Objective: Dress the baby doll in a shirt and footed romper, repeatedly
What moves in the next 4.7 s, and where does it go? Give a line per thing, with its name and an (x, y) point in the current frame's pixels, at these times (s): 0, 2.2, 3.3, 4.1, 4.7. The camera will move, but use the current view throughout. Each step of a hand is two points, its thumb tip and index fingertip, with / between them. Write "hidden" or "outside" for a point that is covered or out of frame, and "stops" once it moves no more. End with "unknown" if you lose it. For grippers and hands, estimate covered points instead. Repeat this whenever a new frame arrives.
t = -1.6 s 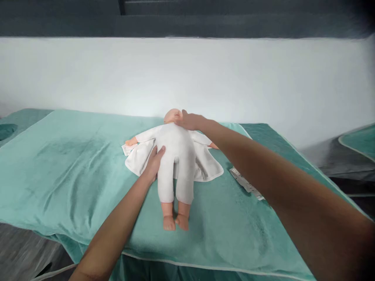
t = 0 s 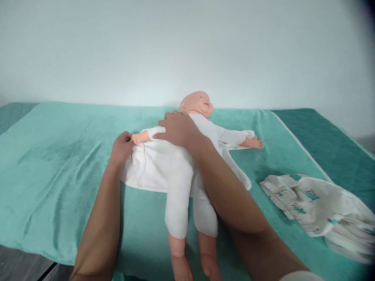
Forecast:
baby doll: (186, 165) hidden (177, 172) stops
white printed baby shirt: (154, 164) (146, 152) (160, 151) (163, 148) (163, 149)
left hand: (136, 141)/(133, 142) (145, 132)/(145, 122) (127, 149)/(128, 133) (119, 144)/(121, 128) (134, 144)/(138, 125)

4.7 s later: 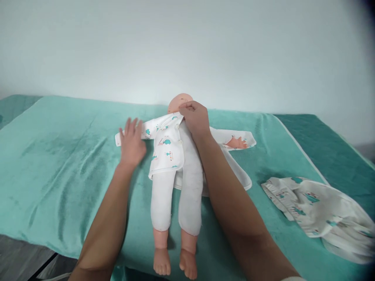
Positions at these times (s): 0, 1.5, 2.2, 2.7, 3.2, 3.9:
baby doll: (184, 170) (184, 171) (179, 167) (176, 167) (174, 168) (180, 167)
white printed baby shirt: (169, 147) (208, 161) (207, 162) (213, 159) (221, 156) (188, 141)
left hand: (139, 141)/(144, 122) (214, 138)/(216, 132) (208, 124)/(219, 118) (201, 124)/(207, 124) (197, 132)/(202, 124) (184, 109)/(188, 113)
right hand: (183, 111)/(181, 110) (252, 133)/(253, 133) (219, 141)/(222, 142) unknown

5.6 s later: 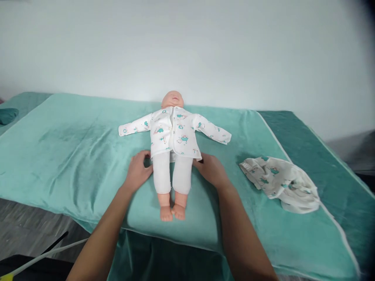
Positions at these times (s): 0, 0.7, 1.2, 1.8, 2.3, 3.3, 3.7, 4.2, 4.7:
left hand: (153, 162)/(153, 154) (147, 157)/(148, 148) (159, 160)/(165, 157) (147, 139)/(149, 142) (146, 129)/(148, 131) (152, 124)/(155, 121) (146, 127)/(147, 123) (122, 134)/(123, 126) (118, 135)/(119, 129)

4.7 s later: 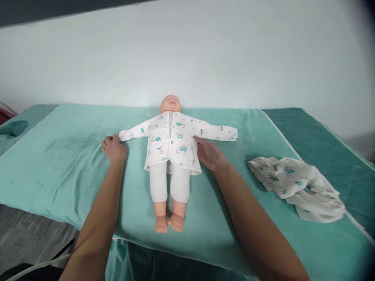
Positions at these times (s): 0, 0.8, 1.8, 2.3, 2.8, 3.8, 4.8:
white printed baby shirt: (172, 139) (180, 138) (157, 209) stops
white printed baby pants: (298, 185) (298, 185) (298, 185) (272, 184) hidden hidden hidden
left hand: (118, 143)/(119, 136) (158, 141)/(159, 133) (153, 166)/(155, 162) (164, 171)/(164, 158) outside/(180, 243) unknown
right hand: (194, 137)/(191, 135) (192, 133)/(191, 131) (233, 177)/(231, 165) (239, 171)/(234, 166) (167, 272)/(161, 207) unknown

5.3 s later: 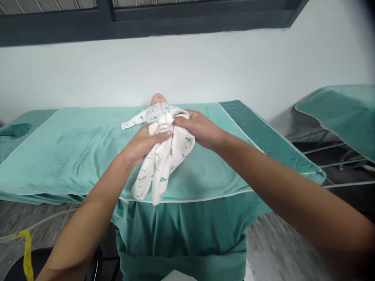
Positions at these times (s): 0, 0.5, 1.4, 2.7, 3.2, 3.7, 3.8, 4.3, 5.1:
white printed baby pants: (166, 151) (165, 147) (171, 158) (170, 162) (172, 165) (174, 157) (169, 153) (167, 147) (163, 143)
left hand: (174, 133)/(173, 127) (164, 126)/(164, 122) (165, 138)/(171, 135) (174, 152)/(176, 149) (178, 155)/(179, 154) (177, 152)/(179, 144) (173, 147)/(175, 141) (171, 134)/(168, 132) (160, 134)/(160, 133)
right hand: (169, 123)/(169, 126) (169, 147)/(165, 145) (179, 131)/(171, 135) (175, 151)/(174, 152) (179, 156)/(175, 155) (181, 146)/(180, 144) (183, 143)/(181, 141) (182, 134)/(184, 135) (160, 134)/(164, 137)

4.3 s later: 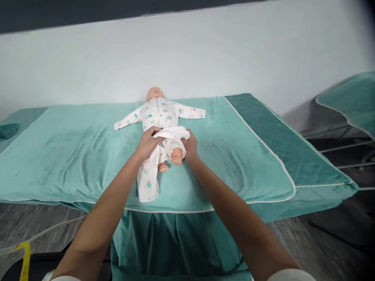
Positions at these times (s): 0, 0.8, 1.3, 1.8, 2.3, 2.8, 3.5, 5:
white printed baby pants: (161, 154) (155, 156) (160, 154) (160, 151) (160, 148) (161, 147) stops
left hand: (165, 138)/(163, 135) (152, 139)/(155, 136) (157, 137)/(154, 141) (154, 123)/(155, 133) (157, 126)/(156, 129) (160, 123)/(157, 131) (158, 131)/(157, 129) (160, 137)/(156, 137)
right hand: (180, 137)/(182, 138) (153, 138)/(158, 141) (161, 135)/(165, 134) (161, 146)/(157, 143) (159, 146)/(160, 145) (158, 142)/(158, 139) (162, 130)/(160, 130) (161, 149)/(153, 139)

